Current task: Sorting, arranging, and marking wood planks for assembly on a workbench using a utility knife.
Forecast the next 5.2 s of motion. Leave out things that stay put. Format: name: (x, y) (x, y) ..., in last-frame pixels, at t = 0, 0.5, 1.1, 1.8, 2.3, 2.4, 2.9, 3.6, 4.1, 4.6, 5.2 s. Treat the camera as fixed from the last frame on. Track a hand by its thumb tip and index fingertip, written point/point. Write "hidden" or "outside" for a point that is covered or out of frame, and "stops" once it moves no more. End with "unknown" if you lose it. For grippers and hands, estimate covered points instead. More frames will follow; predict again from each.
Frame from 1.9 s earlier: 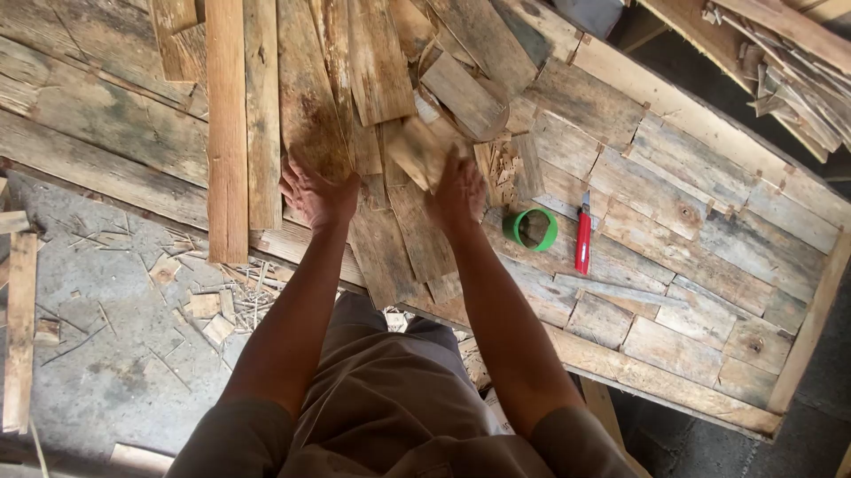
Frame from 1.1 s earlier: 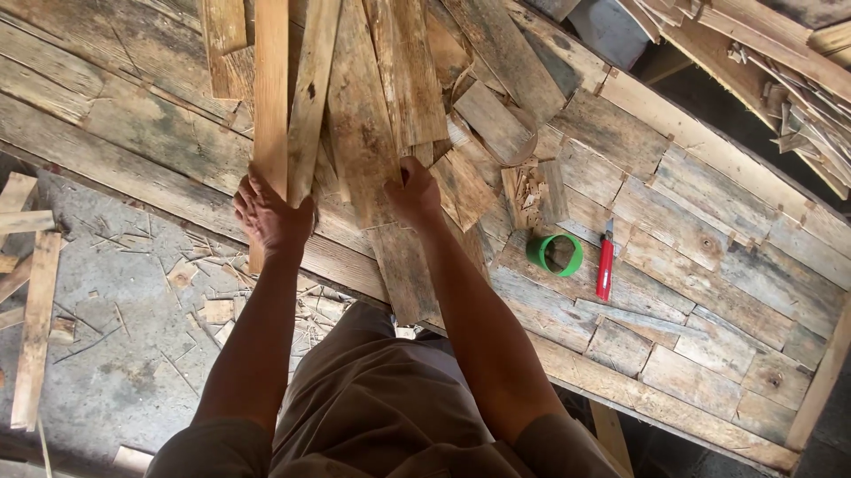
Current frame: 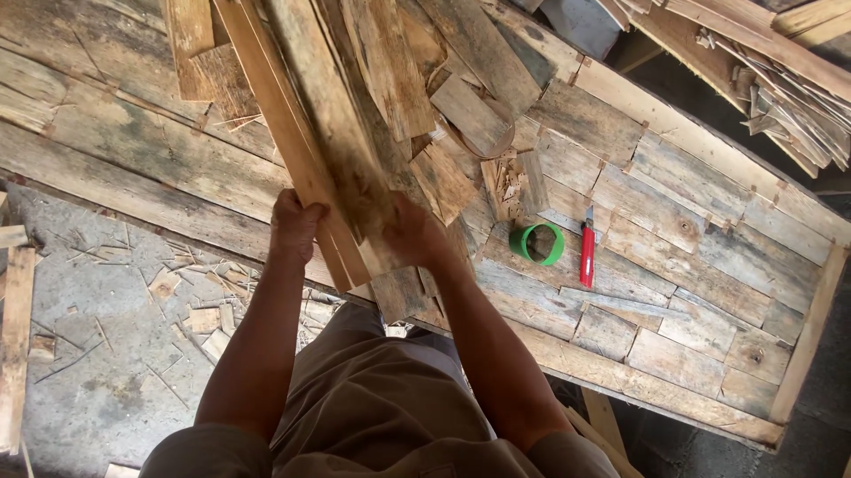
bundle of long wood planks: (316, 133) (316, 129) (313, 128) (324, 141) (328, 134) (332, 134) (335, 114) (479, 127) (483, 134) (479, 156) (454, 146)
wide yellowish plank: (394, 69) (394, 69) (394, 69) (394, 69) (394, 69) (394, 69) (394, 69) (398, 71) (385, 94) (382, 111) (418, 171)
left hand: (327, 204)/(316, 194) (324, 198)/(313, 183) (327, 184)/(317, 182) (336, 192)/(344, 206) (329, 184)/(336, 205) (325, 190)/(334, 196) (363, 177)/(374, 183) (405, 110)/(361, 97) (356, 167)/(348, 161) (372, 159)/(353, 156) (390, 240)/(384, 232)
right hand: (390, 226)/(386, 202) (398, 209)/(406, 176) (379, 217)/(372, 204) (367, 217)/(379, 209) (359, 236)/(364, 219) (364, 235)/(370, 219) (404, 235)/(405, 208) (504, 255)/(513, 221) (507, 272)/(517, 243) (506, 277)/(513, 255) (482, 251)/(484, 229)

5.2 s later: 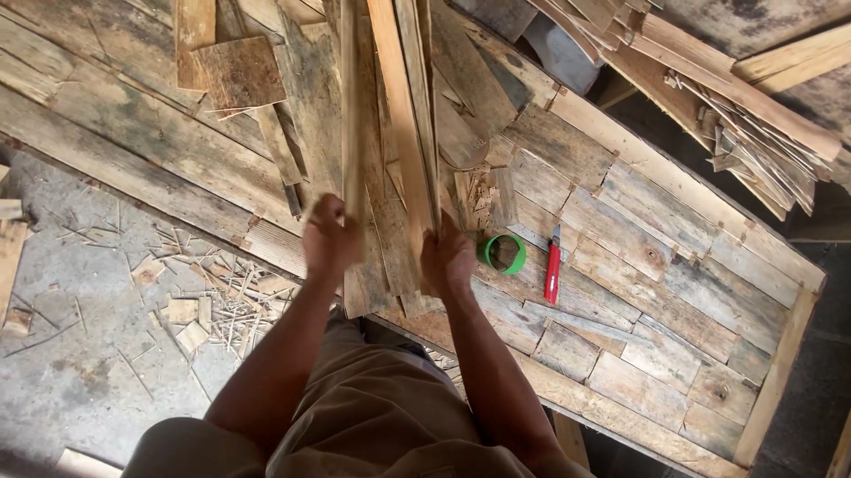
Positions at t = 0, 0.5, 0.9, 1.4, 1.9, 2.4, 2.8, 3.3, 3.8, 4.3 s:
bundle of long wood planks: (410, 126) (381, 132) (382, 134) (399, 146) (396, 149) (389, 148) (391, 144) (400, 131) (368, 132) (370, 129)
long wide grey plank: (316, 113) (316, 113) (316, 113) (316, 113) (316, 113) (316, 113) (316, 113) (321, 135) (316, 142) (319, 144)
left hand: (345, 214)/(341, 206) (385, 203)/(386, 214) (352, 218)/(351, 223) (383, 197)/(367, 199) (381, 204)/(369, 196) (380, 201)/(379, 203) (376, 200)/(369, 192) (333, 183)/(317, 151) (374, 169)/(362, 159) (337, 241)/(308, 237)
right hand: (432, 233)/(438, 214) (394, 219)/(405, 202) (411, 218)/(421, 189) (428, 237)/(442, 206) (421, 238)/(438, 211) (422, 247)/(437, 215) (418, 246)/(432, 217) (419, 229)/(436, 220) (380, 229)/(391, 215) (378, 247)/(400, 210)

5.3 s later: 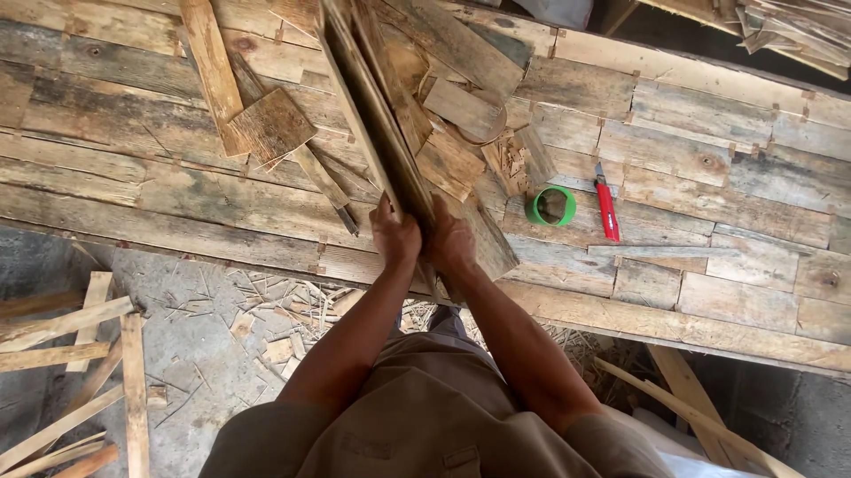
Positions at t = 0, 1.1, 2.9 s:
bundle of long wood planks: (379, 133) (322, 109) outside
left hand: (406, 207)/(391, 194) (401, 184)/(376, 175) (352, 267)/(340, 257)
right hand: (426, 232)/(439, 194) (423, 240)/(410, 194) outside

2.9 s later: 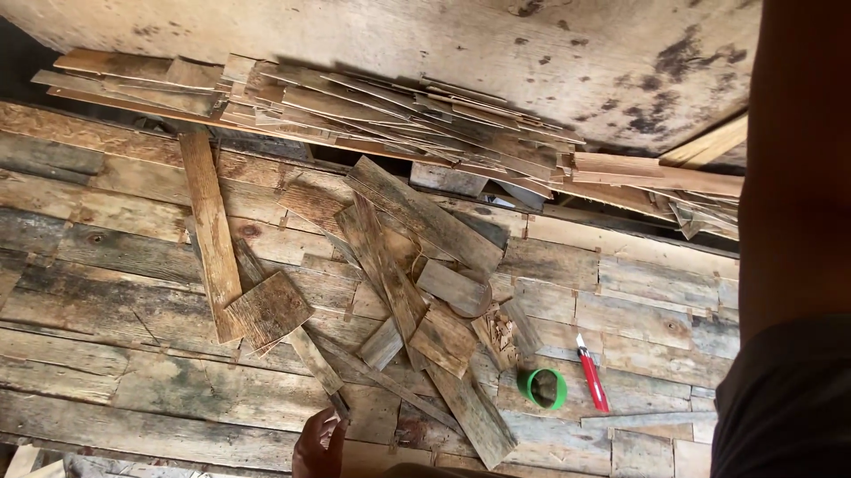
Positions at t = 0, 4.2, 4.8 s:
left hand: (343, 421)/(329, 408) outside (292, 308)/(275, 291)
right hand: outside (414, 368)/(421, 335) (383, 367)/(389, 330)

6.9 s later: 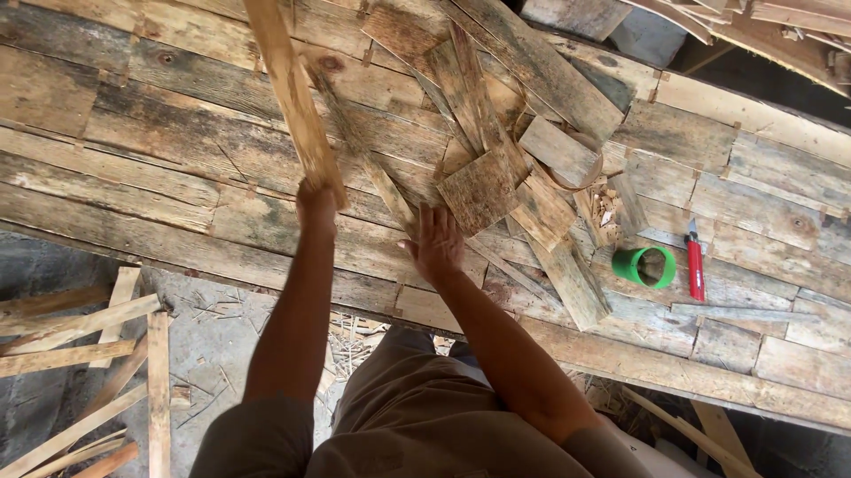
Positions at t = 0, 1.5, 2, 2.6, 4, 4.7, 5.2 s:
long orange-tan plank: (293, 93) (354, 164) (366, 173) (376, 178) (396, 174) (392, 174) (382, 172)
wide grey-brown board: (543, 73) (543, 73) (543, 73) (543, 73) (522, 61) (547, 67) (435, 163)
left hand: (330, 181)/(324, 174) (418, 237)/(415, 233) (428, 239)/(420, 236) (429, 238)/(420, 237) (427, 240)/(422, 240) (421, 237)/(419, 238) (396, 234)/(414, 231)
right hand: (404, 239)/(424, 204) (447, 254)/(452, 233) (529, 250)/(553, 211) (536, 233)/(543, 221) (598, 102)/(588, 88) (601, 109)/(615, 88) (485, 207)/(483, 188)

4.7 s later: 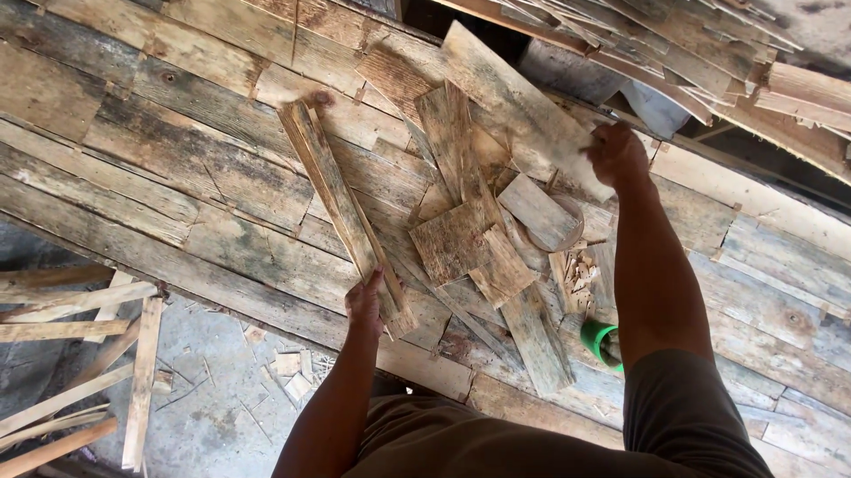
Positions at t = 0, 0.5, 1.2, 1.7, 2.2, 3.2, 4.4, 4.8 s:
square brown wood piece: (449, 243) (449, 243) (449, 243) (449, 243) (430, 241) (387, 252) (381, 244) (375, 247)
long orange-tan plank: (339, 206) (337, 196) (308, 160) (304, 160) (299, 152) (302, 148) (307, 141) (295, 147)
wide grey-brown board: (528, 109) (399, 194) (340, 231) (339, 234) (337, 231) (333, 221) (335, 217) (326, 224)
small tan wood piece: (503, 267) (503, 267) (489, 260) (506, 265) (440, 236) (358, 264) (350, 258) (343, 263)
thin grey wood strip: (472, 323) (472, 323) (472, 323) (472, 323) (472, 323) (409, 265) (308, 241) (355, 292)
long narrow weathered plank: (463, 153) (463, 153) (463, 153) (463, 153) (463, 153) (463, 153) (463, 153) (444, 154)
left hand: (379, 266)/(381, 265) (354, 260)/(378, 256) (367, 270)/(365, 262) (360, 268)/(364, 262) (349, 263)/(361, 260) (368, 269)/(367, 265) (357, 259)/(364, 270) (356, 269)/(359, 265)
right hand: (578, 157)/(594, 137) (444, 244)/(444, 225) (492, 280)/(529, 246) (553, 267)/(550, 269) (459, 246)/(485, 231) (444, 288)/(456, 281) (383, 289)/(382, 270) (478, 253)/(508, 229)

